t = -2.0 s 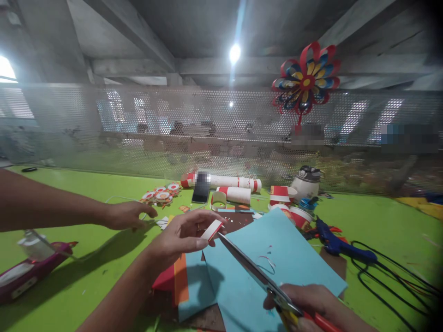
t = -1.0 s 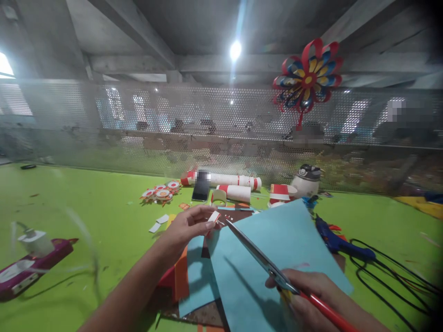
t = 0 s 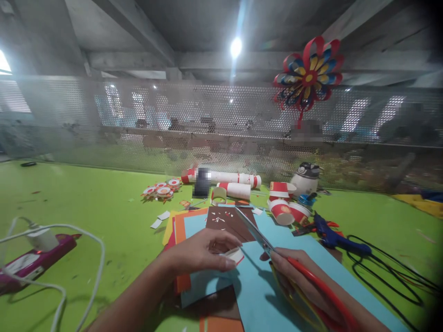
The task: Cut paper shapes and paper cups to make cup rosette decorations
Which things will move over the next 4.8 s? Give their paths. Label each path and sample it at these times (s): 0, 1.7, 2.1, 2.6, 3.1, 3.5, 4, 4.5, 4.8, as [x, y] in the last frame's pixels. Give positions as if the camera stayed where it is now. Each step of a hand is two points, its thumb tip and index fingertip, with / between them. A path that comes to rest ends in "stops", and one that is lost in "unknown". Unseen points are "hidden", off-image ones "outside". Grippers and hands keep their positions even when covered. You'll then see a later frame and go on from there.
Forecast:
red-handled scissors: hidden [272, 248] [277, 246] [274, 252] [267, 249] [265, 259] [262, 247] [269, 242] [268, 228]
cut paper cup base: [234, 256] [215, 221] [222, 223] [223, 224] [220, 227] [222, 230] [225, 241] [225, 240] [224, 235]
light blue paper sheet: [291, 277] [234, 256] [236, 259] [230, 259] [236, 271] stops
left hand: [237, 270]/[244, 251] [220, 224]/[218, 214] [225, 225]/[227, 221] [226, 226]/[230, 218] [228, 231]/[227, 226] [227, 236]/[229, 231] [232, 242]/[236, 237] [230, 241]/[234, 237] [225, 228]/[231, 222]

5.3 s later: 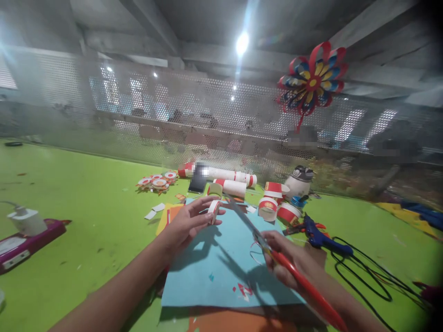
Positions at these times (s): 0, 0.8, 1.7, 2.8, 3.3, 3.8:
red-handled scissors: [264, 245] [257, 261] [258, 262] [258, 263] [258, 265] [259, 267]
left hand: [214, 215]/[219, 200] [211, 221]/[219, 203] [208, 224]/[220, 205] [210, 223]/[222, 206] [216, 221]/[225, 207] [215, 221]/[226, 208]
right hand: [269, 263]/[258, 245] [260, 289]/[251, 264] [262, 275]/[255, 270] [260, 283]/[248, 271] unknown

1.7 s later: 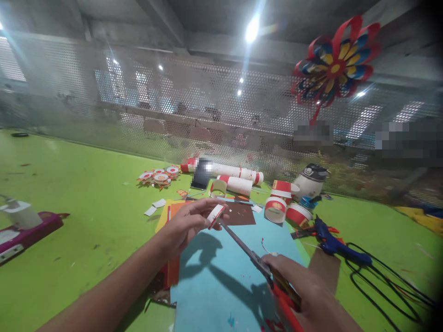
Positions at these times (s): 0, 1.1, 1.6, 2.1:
left hand: [210, 226]/[225, 205] [212, 225]/[227, 206] [219, 223]/[230, 207] [218, 224]/[231, 209]
right hand: [271, 286]/[262, 280] [269, 298]/[255, 282] unknown

